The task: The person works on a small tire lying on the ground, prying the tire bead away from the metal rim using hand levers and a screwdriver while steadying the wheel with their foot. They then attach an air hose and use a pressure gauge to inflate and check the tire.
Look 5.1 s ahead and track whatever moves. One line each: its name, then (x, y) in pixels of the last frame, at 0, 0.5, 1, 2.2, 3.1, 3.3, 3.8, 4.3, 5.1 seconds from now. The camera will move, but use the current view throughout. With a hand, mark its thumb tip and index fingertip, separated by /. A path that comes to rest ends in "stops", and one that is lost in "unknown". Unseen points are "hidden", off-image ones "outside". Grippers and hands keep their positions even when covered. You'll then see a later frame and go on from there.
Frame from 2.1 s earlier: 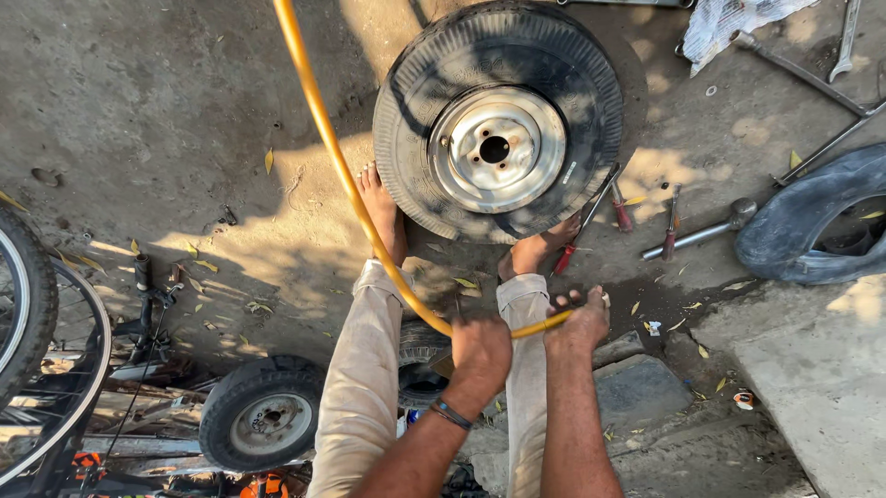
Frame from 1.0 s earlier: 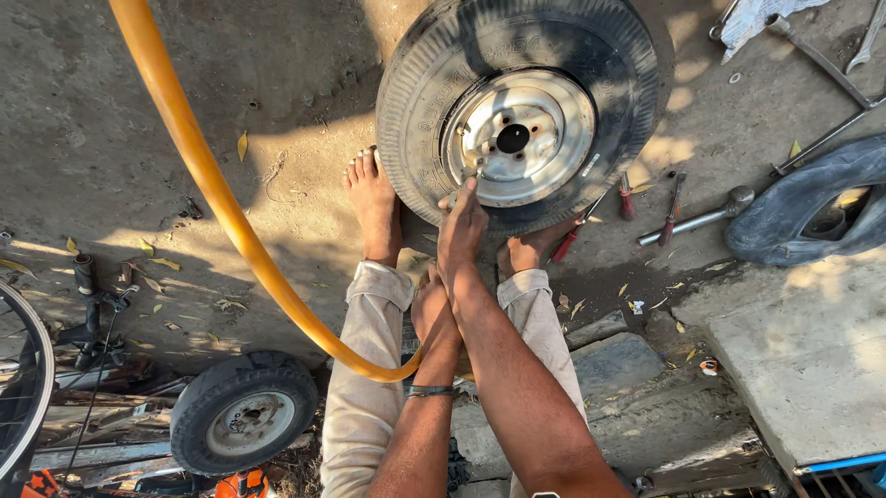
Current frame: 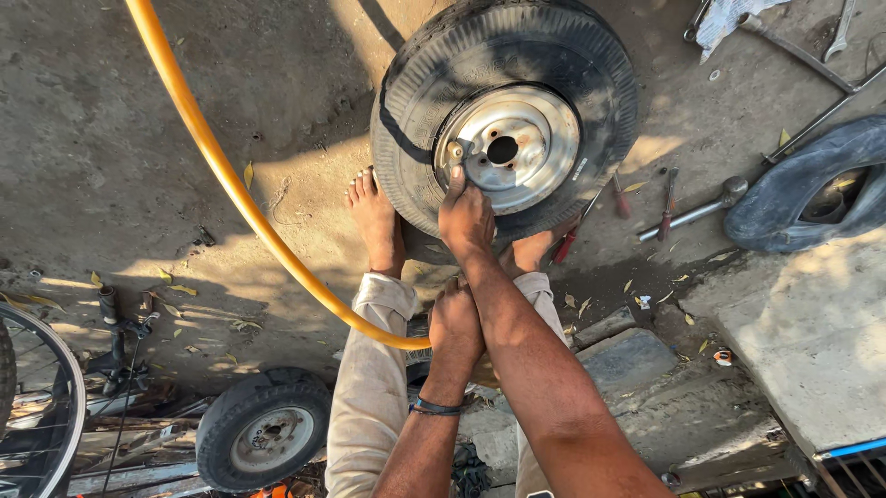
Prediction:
yellow air hose: (284, 256) (276, 246) (280, 247) (267, 247) (187, 198) (196, 184) (162, 197) (413, 209) (405, 200)
left hand: (480, 308)/(470, 289) (486, 303)/(480, 288) (484, 296)/(479, 284) (477, 291)/(466, 272) (445, 208)/(368, 163) (459, 162)/(362, 78) (462, 167)/(355, 88) (457, 167)/(352, 89) (447, 163)/(345, 91)
right hand: (458, 169)/(454, 186) (454, 170)/(452, 190) (455, 172)/(456, 190) (455, 170)/(448, 203) (436, 149)/(408, 178) (413, 155)/(409, 165) (419, 156)/(420, 157) (601, 181)/(634, 163) (638, 190)/(637, 162)

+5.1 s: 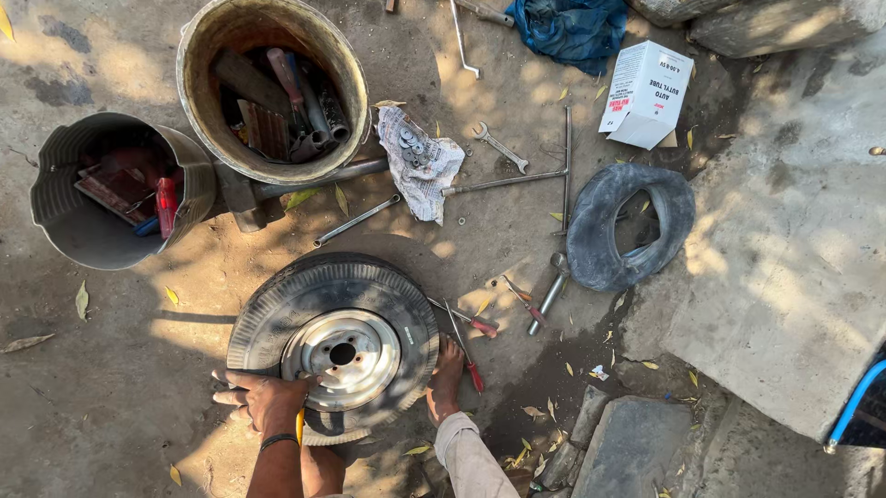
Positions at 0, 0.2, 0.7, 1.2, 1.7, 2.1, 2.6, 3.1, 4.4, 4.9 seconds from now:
yellow air hose: (299, 426) (299, 426) (300, 425) (301, 423) (301, 420) (301, 420) (301, 419) outside outside outside
right hand: (441, 328)/(437, 306) (442, 333)/(440, 311) (423, 332)/(431, 307) (428, 352)/(443, 312) (428, 364)/(443, 312) (431, 365)/(443, 311) (434, 347)/(445, 308) (366, 459)/(374, 457) outside outside

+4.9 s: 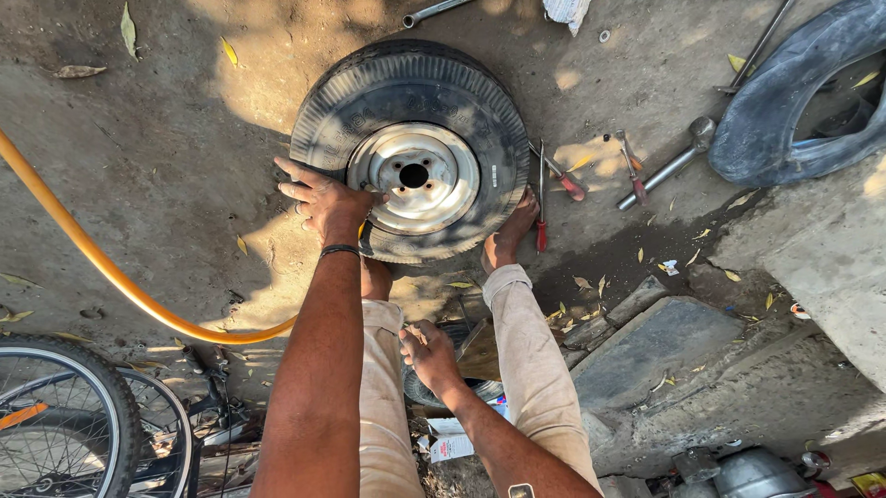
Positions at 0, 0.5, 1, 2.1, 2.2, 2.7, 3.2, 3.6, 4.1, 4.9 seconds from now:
yellow air hose: (159, 313) (160, 313) (336, 259) (160, 318) (155, 318) (297, 261) (292, 285) (186, 327) (182, 322) (185, 317)
blue pressure gauge with hose: outside outside outside outside outside outside outside (850, 365) (537, 284) (415, 340)
left hand: (386, 200)/(274, 162) (386, 198)/(272, 162) (368, 200)/(257, 170) (368, 202)/(256, 161) (361, 201)/(252, 163) (338, 206)/(245, 176) (345, 203)/(284, 160) (364, 200)/(249, 160) (377, 200)/(262, 163) (390, 195)/(275, 162)
right hand: (401, 332)/(403, 335) (403, 331)/(405, 337) (508, 201)/(517, 180) (494, 197)/(510, 176) (491, 208)/(509, 179) (516, 205)/(525, 174) (538, 191)/(537, 182) (504, 192)/(520, 171) (594, 346)/(574, 329) (439, 380)/(429, 402)

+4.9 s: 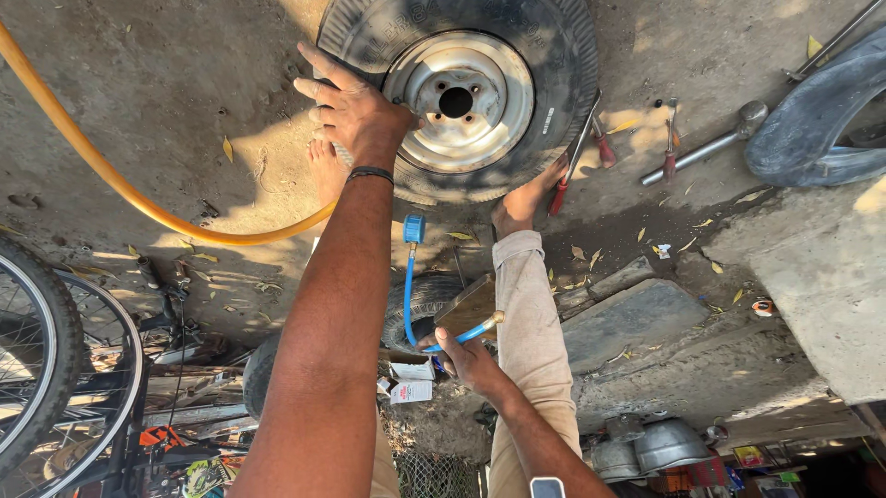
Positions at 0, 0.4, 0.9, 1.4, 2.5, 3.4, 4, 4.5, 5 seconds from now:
yellow air hose: (166, 219) (173, 219) (251, 189) (244, 148) (244, 148) (245, 185) (177, 183) (227, 186) (255, 182)
blue pressure gauge with hose: (410, 284) (426, 303) (474, 278) (327, 220) (330, 214) (346, 240) (232, 233) (354, 360) (380, 371)
left hand: (419, 121)/(296, 48) (420, 114)/(299, 46) (389, 270)/(366, 246) (268, 210)/(328, 188) (243, 202)/(302, 173) (336, 210)/(345, 215) (189, 208)/(223, 218) (250, 340)/(279, 320) (282, 334)/(296, 321)
right hand: (440, 328)/(424, 348) (446, 324)/(442, 339) (547, 335)/(516, 354) (495, 178)/(476, 186) (432, 109)/(420, 146) (466, 221)/(469, 220) (457, 121)/(437, 143) (441, 108)/(429, 129) (409, 116)/(433, 130)

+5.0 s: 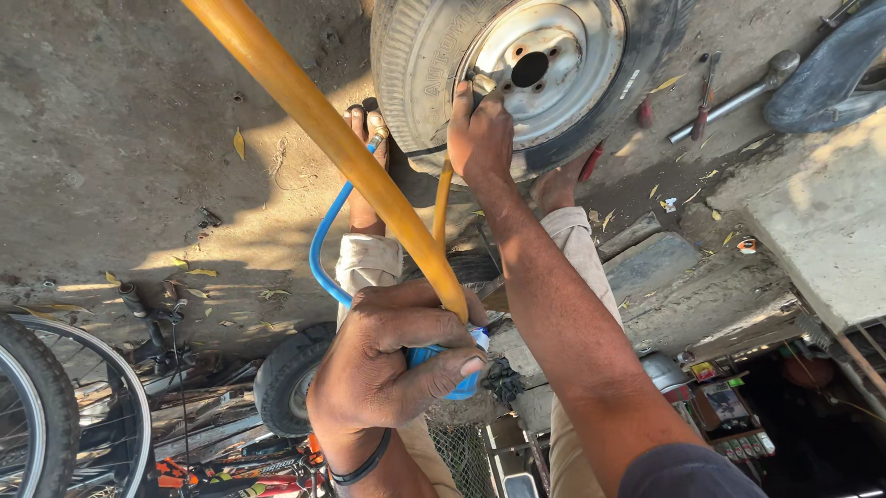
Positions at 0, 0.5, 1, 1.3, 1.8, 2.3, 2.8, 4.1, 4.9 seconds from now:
yellow air hose: (374, 187) (223, 228) (199, 187) (254, 214) (308, 185) (299, 184) (283, 173) (282, 168) (281, 158)
blue pressure gauge with hose: (450, 367) (297, 285) (298, 242) (394, 320) (421, 312) (419, 314) (411, 310) (412, 305) (412, 300)
left hand: (464, 367)/(467, 348) (246, 281)/(297, 244) (231, 212)/(254, 189) (355, 263)/(380, 274) (394, 258)/(411, 280) (387, 257)/(405, 278) (380, 250)/(398, 271) (373, 243)/(395, 267) (372, 236)/(401, 254)
right hand: (459, 86)/(476, 101) (404, 125)/(475, 110) (409, 131)/(474, 102) (414, 132)/(476, 108) (414, 140)/(480, 113) stops

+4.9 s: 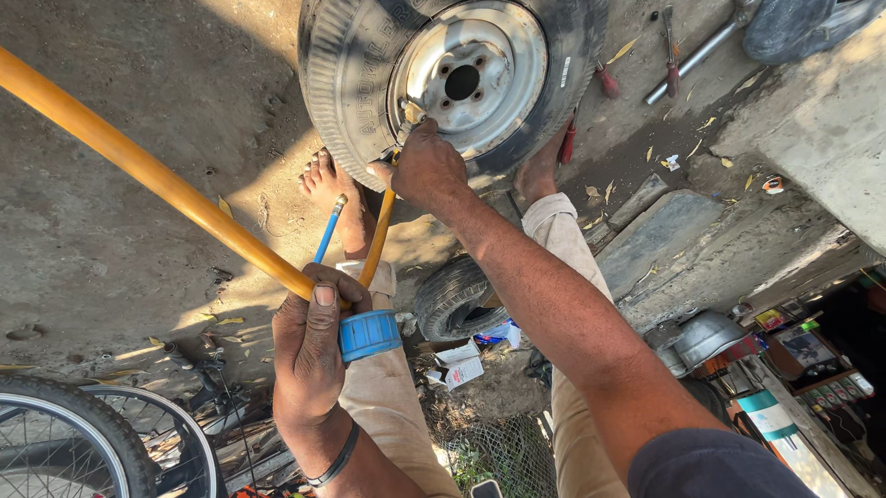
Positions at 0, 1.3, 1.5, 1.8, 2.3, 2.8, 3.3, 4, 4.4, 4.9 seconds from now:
yellow air hose: (228, 232) (225, 233) (228, 232) (226, 234) (198, 272) (244, 243) (232, 192) stops
blue pressure gauge with hose: (368, 335) (362, 331) (363, 330) (361, 330) (294, 327) (315, 359) (285, 356) (338, 260) (327, 252) (303, 259)
left hand: (317, 286)/(353, 294) (314, 284)/(347, 293) (312, 284)/(347, 293) (310, 283)/(346, 293) (216, 327)/(197, 279) (219, 379)/(313, 308) (232, 324)/(326, 293) (264, 255)/(340, 202) (246, 243)/(321, 198) (235, 257)/(302, 211)
right hand: (372, 171)/(430, 133) (372, 172)/(430, 136) (373, 172)/(430, 136) (373, 172)/(429, 136) (370, 170)/(426, 132) (424, 186)/(448, 179) (411, 205)/(433, 203) (414, 112)/(408, 122) (414, 109)/(415, 122) (417, 144)/(428, 124)

